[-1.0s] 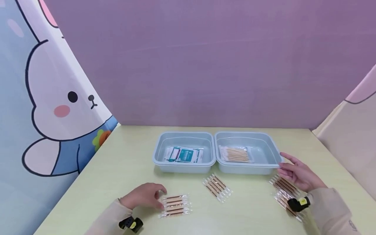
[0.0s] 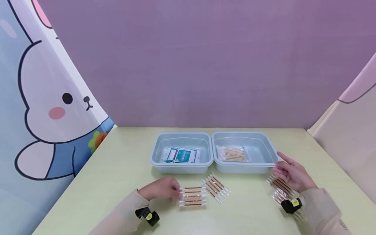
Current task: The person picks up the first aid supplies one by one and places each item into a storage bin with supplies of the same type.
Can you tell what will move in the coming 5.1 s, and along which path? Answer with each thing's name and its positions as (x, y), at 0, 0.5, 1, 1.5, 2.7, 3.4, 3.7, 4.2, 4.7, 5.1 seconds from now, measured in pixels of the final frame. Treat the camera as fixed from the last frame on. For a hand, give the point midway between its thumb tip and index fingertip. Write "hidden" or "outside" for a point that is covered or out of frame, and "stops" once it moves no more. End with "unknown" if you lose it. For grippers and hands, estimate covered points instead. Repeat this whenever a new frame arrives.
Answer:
clear pack of brown cotton swabs: (193, 196) (216, 162) (226, 144) (227, 141) (236, 155) stops
clear pack of brown cotton swabs: (216, 187) (216, 187) (216, 187) (216, 187) (216, 187) (216, 187) (216, 187) (217, 189) (218, 195) (218, 198)
left hand: (179, 198) (203, 168) (215, 149) (218, 143) (227, 138) (229, 182) (223, 182) (216, 186) (208, 193) (205, 197)

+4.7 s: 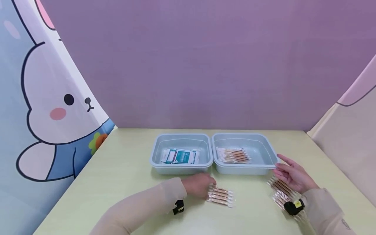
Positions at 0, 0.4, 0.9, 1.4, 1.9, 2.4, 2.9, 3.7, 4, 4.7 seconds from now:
clear pack of brown cotton swabs: (220, 196) (220, 199) (226, 208) (229, 211) (226, 211) (236, 202) (246, 181) (244, 162) (241, 153) (234, 152)
left hand: (210, 194) (207, 199) (211, 204) (216, 206) (215, 209) (226, 200) (237, 180) (237, 157) (234, 150) (231, 147)

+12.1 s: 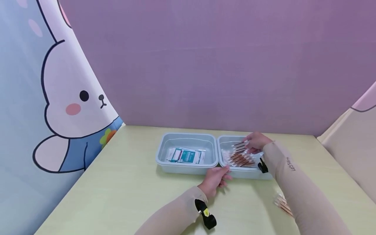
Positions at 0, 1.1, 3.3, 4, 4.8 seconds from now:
clear pack of brown cotton swabs: (242, 148) (241, 157) stops
clear pack of brown cotton swabs: (284, 206) (284, 206) hidden (292, 202) (277, 188)
right hand: (243, 145) (269, 156) unknown

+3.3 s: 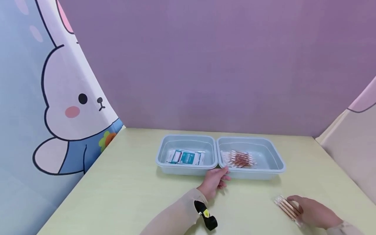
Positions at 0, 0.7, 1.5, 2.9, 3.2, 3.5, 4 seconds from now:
clear pack of brown cotton swabs: hidden (290, 203) (276, 189) (256, 163) (250, 158) (245, 153) (244, 153)

